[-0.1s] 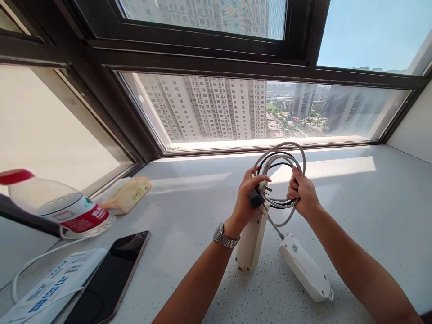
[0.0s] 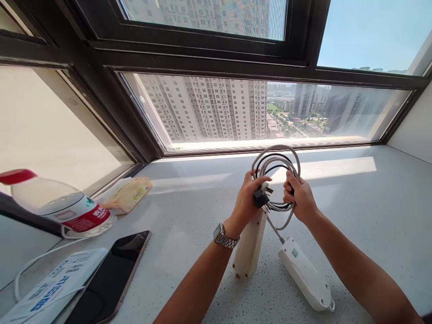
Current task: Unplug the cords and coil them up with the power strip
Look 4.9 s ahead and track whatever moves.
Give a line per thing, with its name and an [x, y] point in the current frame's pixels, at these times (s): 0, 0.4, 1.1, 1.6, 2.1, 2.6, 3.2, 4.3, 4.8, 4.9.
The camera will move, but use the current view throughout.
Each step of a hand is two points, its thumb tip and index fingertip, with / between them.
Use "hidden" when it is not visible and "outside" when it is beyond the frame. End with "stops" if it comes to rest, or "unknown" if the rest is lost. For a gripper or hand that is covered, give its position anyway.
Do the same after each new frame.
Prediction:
two power strips with bundled grey and black cords: [269, 212] [261, 221] [268, 221] [271, 226] [274, 225] [267, 229] [271, 225] [272, 230] stops
left hand: [263, 195]/[273, 181] [261, 194]/[261, 183] [259, 177]/[250, 167] [262, 183]/[267, 187] [272, 192]/[265, 187] [267, 183]/[254, 191] [278, 192]/[257, 188] [281, 194]/[267, 186] [276, 196]/[266, 186] [275, 195]/[266, 186]
right hand: [287, 171]/[290, 184] [261, 200]/[270, 182] [273, 191]/[280, 183] [277, 197]/[285, 190] [280, 186]/[284, 183] [270, 187]/[280, 191] [275, 181]/[285, 185] [280, 179]/[284, 185] [271, 186]/[273, 185] [271, 186]/[272, 187]

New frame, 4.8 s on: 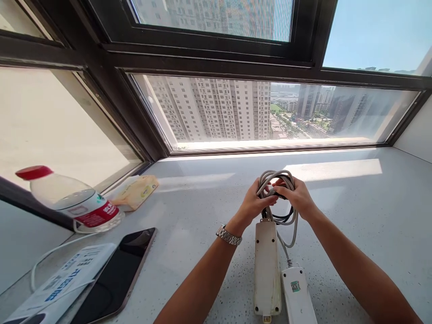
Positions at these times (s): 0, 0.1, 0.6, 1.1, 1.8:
two power strips with bundled grey and black cords: [273, 231] [274, 231] [273, 234] [274, 234] [238, 186]
left hand: [280, 196]/[271, 186] [279, 195]/[270, 186] [274, 191]/[261, 176] [303, 314]/[310, 304] [263, 219]/[262, 198]
right hand: [276, 186]/[277, 185] [275, 186]/[276, 187] [279, 189]/[279, 191] [280, 191]/[282, 193] [270, 182]/[267, 182]

